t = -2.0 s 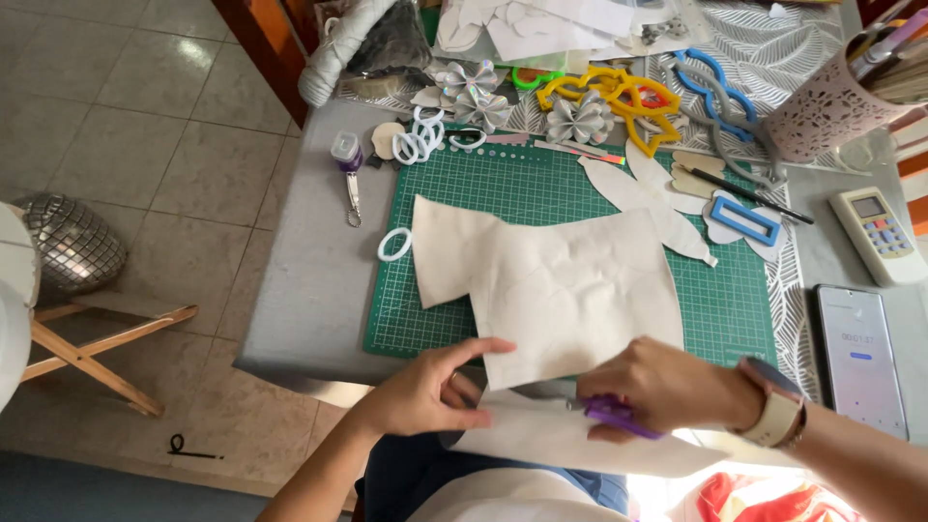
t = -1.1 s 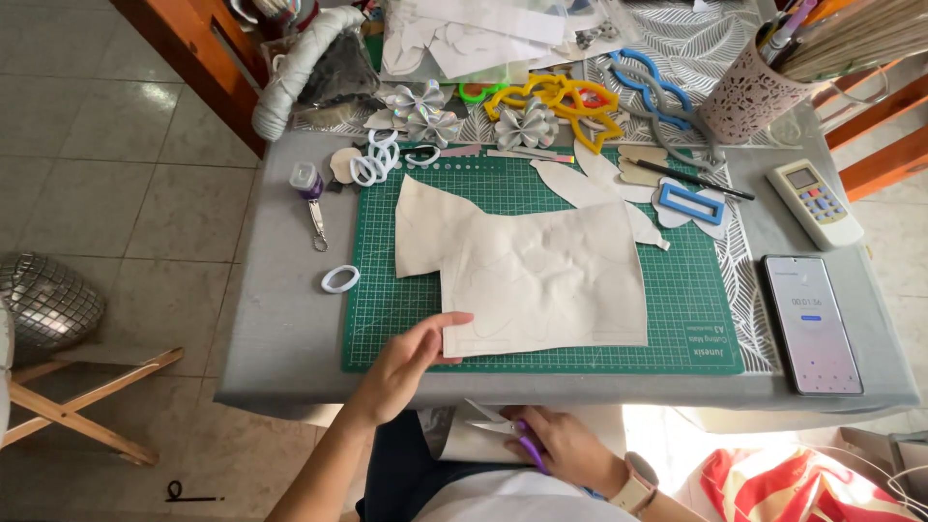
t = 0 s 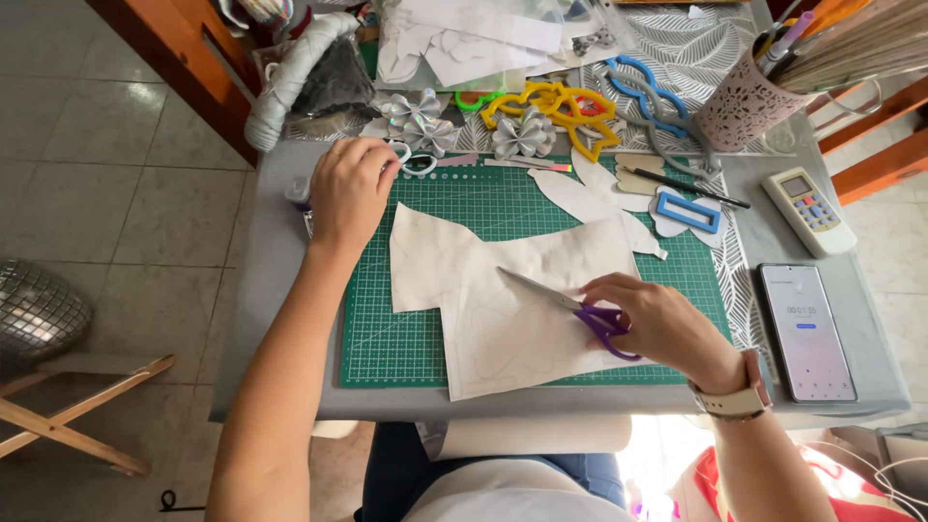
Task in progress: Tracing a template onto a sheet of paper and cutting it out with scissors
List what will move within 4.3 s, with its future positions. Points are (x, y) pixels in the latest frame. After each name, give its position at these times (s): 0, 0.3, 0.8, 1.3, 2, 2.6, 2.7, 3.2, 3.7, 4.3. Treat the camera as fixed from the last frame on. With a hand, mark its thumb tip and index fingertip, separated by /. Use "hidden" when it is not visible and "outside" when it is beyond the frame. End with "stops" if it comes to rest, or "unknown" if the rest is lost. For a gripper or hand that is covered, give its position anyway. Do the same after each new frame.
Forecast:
purple-handled scissors: (580, 309) (591, 326) stops
pale blue oval ring cutter: (396, 151) (409, 167) hidden hidden hidden hidden hidden hidden hidden hidden
blue rectangular cutter: (686, 212) (686, 212) (693, 209) (710, 166) (691, 167) stops
black pen: (687, 187) (687, 187) (687, 187) (687, 187) (721, 172) (830, 53) (813, 53) hidden hidden hidden
beige scalloped card template: (638, 173) (638, 173) (638, 173) (638, 173) (651, 174) (676, 174) (685, 182) (693, 214) (697, 213) (580, 260)
white bow-shaped paper template: (682, 223) (682, 223) (682, 223) (682, 223) (682, 223) (682, 223) (682, 223) (682, 223) (717, 219) (607, 277)
left hand: (399, 162)/(391, 164) (414, 181)/(410, 172) (549, 230)/(548, 221) (627, 198)/(625, 197) (630, 184)/(628, 194) (660, 177)/(655, 181) (667, 192)/(661, 193) (672, 229)/(672, 212) (668, 227)/(674, 212) (569, 260)/(556, 263)
right hand: (598, 332)/(588, 305) (628, 359)/(603, 320) (688, 224)/(689, 195) (704, 184)/(709, 152) (706, 178)/(710, 174) (908, 18)/(864, 63) (844, 53)/(822, 53) (695, 212)/(735, 194) (697, 215)/(721, 188) (655, 297)/(667, 277)

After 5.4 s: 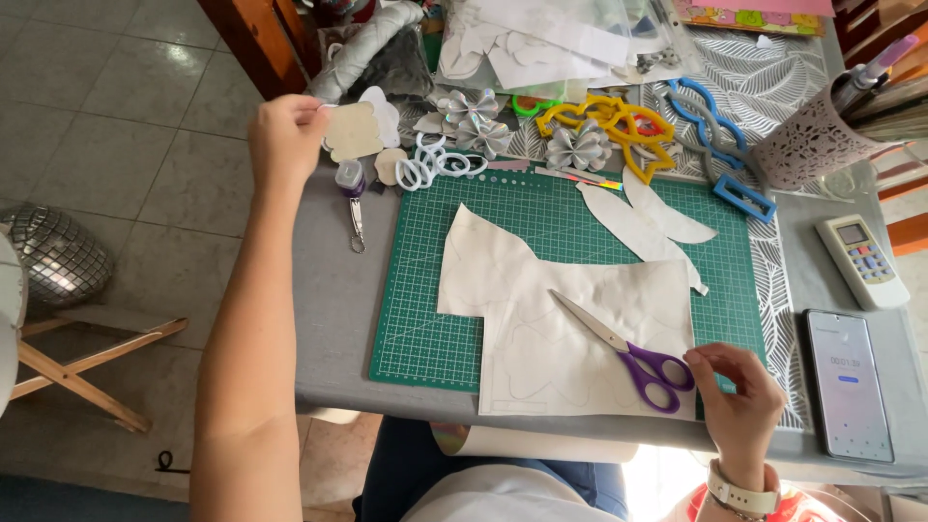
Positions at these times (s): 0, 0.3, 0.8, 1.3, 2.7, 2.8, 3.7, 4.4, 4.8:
white sheet with traced outlines: (566, 326) (566, 326) (566, 326) (568, 332) (577, 303) (581, 306) (598, 340) (580, 312) (569, 292)
purple-handled scissors: (625, 349) (625, 349) (625, 349) (658, 358) (731, 387) (738, 385) (780, 435) (736, 424) (630, 417)
left hand: (325, 111)/(321, 107) (276, 113)/(274, 103) (426, 165)/(433, 148) (498, 307)/(523, 219) (583, 347)/(531, 289) (599, 361)/(594, 318) (561, 359)/(582, 349) (601, 370)/(562, 315) (592, 366)/(553, 315)
right hand: (692, 356)/(701, 352) (699, 373)/(700, 365) (660, 398)/(657, 349) (666, 392)/(676, 362) (664, 390)/(696, 404) (672, 385)/(705, 402) (696, 431)/(732, 449) (724, 468)/(686, 439) (632, 502)/(608, 470)

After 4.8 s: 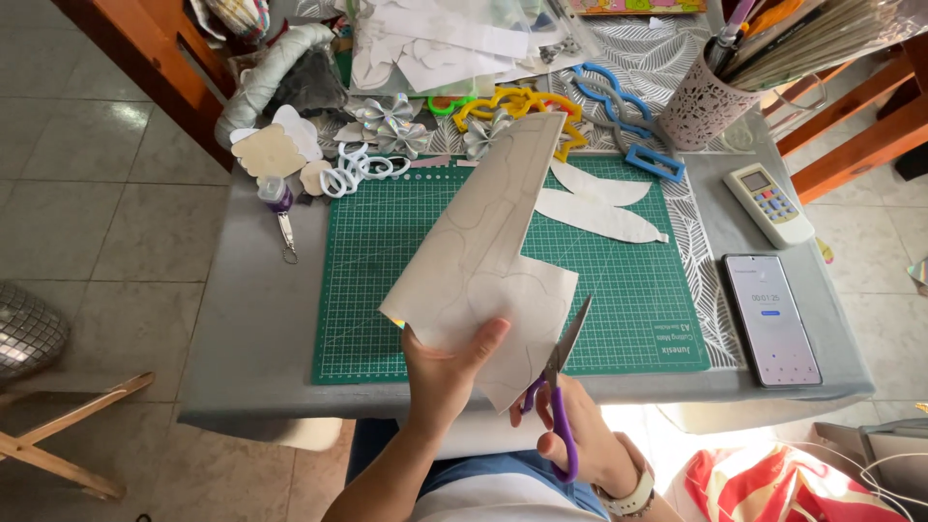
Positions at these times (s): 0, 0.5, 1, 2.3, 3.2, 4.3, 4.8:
white sheet with traced outlines: (486, 264) (479, 264) (473, 267) (489, 277) (496, 280) (503, 289) (503, 289)
purple-handled scissors: (552, 370) (553, 366) (553, 367) (560, 377) (565, 388) stops
left hand: (502, 324)/(464, 283) (502, 324)/(467, 296) (499, 327)/(457, 289) (497, 339)/(473, 298) (493, 340)/(452, 266) (489, 349)/(460, 273) (489, 351)/(461, 274)
right hand: (544, 440)/(538, 424) (532, 420)/(514, 401) (535, 416)/(517, 418) (549, 436)/(546, 421) (565, 455)/(560, 430) (573, 461)/(579, 433) (571, 460)/(584, 435)

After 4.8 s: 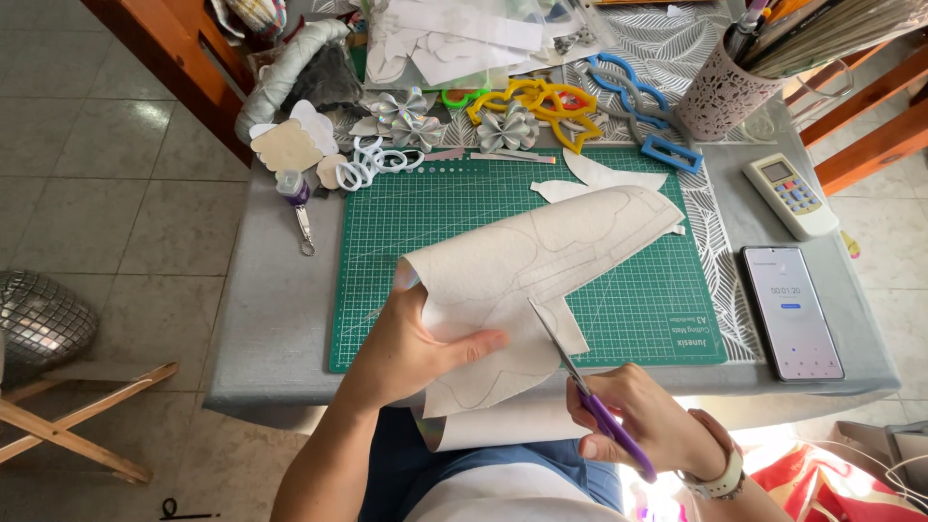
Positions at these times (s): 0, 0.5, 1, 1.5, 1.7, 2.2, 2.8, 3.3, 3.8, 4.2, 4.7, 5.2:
white sheet with traced outlines: (515, 283) (518, 285) (522, 289) (516, 286) (516, 288) (523, 296) (531, 303) (531, 302) (540, 310) (538, 311) (539, 317) (542, 325)
left hand: (500, 344)/(473, 268) (501, 345)/(475, 280) (519, 356)/(497, 318) (521, 355)/(491, 312) (517, 356)/(494, 320) (518, 360)/(500, 310) (520, 368)/(503, 331) (515, 365)/(497, 300) (512, 372)/(495, 321) (508, 371)/(504, 306) (509, 375)/(506, 305) (511, 383)/(511, 315)
right hand: (582, 452)/(596, 428) (579, 451)/(594, 428) (574, 449)/(529, 408) (562, 438)/(534, 418) (564, 440)/(557, 425) (570, 442)/(545, 435) (588, 453)/(576, 435) (588, 448)/(589, 436) (600, 454)/(591, 430) (593, 454)/(595, 437) (600, 456)/(592, 430) (604, 463)/(595, 430)

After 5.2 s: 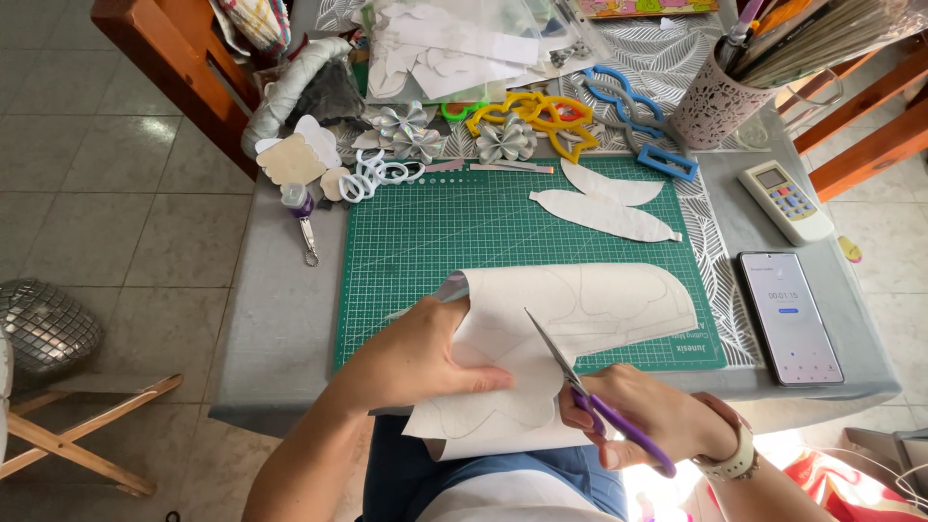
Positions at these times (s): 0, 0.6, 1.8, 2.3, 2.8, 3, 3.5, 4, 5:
white sheet with traced outlines: (539, 328) (540, 329) (538, 318) (537, 321) (541, 324) (538, 327) (537, 326) (526, 339) (541, 297)
purple-handled scissors: (580, 389) (585, 393) (568, 402) (566, 398) (571, 396) (570, 395) (567, 393) (565, 397) (552, 352)
left hand: (510, 385)/(510, 319) (509, 390)/(514, 320) (521, 361)/(502, 313) (518, 364)/(503, 308) (526, 368)/(511, 315) (524, 368)/(505, 324) (525, 373)/(516, 318) (520, 373)/(522, 321) (525, 323)/(513, 306)
right hand: (600, 461)/(593, 431) (603, 462)/(608, 434) (557, 455)/(526, 422) (560, 457)/(547, 463) (569, 452)/(556, 452) (563, 451)/(568, 449) (581, 461)/(554, 446) (573, 461)/(583, 441) (525, 402)/(524, 387)

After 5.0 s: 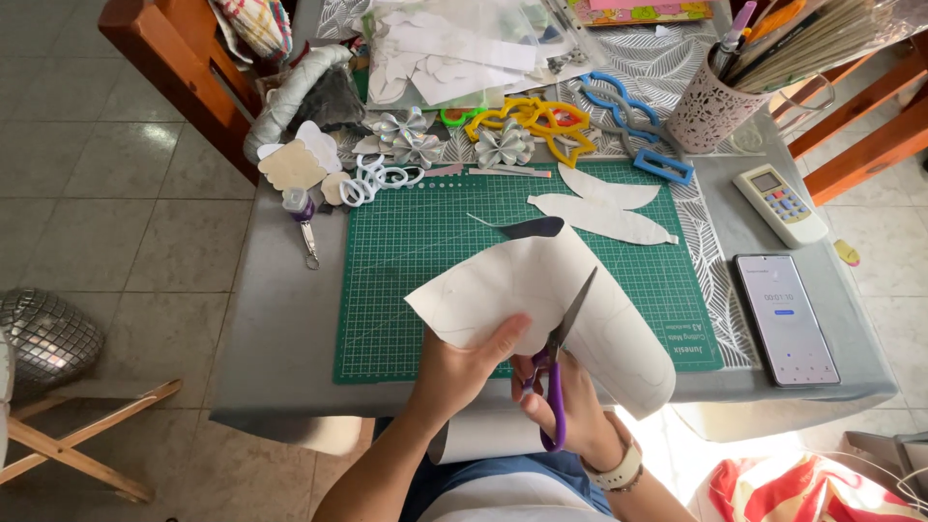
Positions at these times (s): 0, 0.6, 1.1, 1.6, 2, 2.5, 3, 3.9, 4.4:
white sheet with traced outlines: (539, 297) (531, 302) (521, 279) (521, 298) (518, 299) (521, 305) (520, 309) stops
purple-handled scissors: (551, 351) (555, 355) (543, 372) (534, 356) (536, 359) (539, 361) (539, 367) (555, 377) (559, 379)
left hand: (524, 322)/(512, 306) (519, 323)/(503, 280) (492, 305)/(470, 316) (501, 326)/(492, 287) (500, 328)/(493, 290) (502, 334)/(496, 302) (498, 341)/(491, 304) (508, 352)/(502, 306) (513, 356)/(509, 321)
right hand: (524, 401)/(523, 387) (541, 406)/(539, 396) (557, 401)/(527, 426) (535, 404)/(518, 399) (540, 412)/(523, 405) (542, 421)/(514, 407) (541, 422)/(524, 414) (567, 438)/(555, 429) (572, 454)/(569, 439)

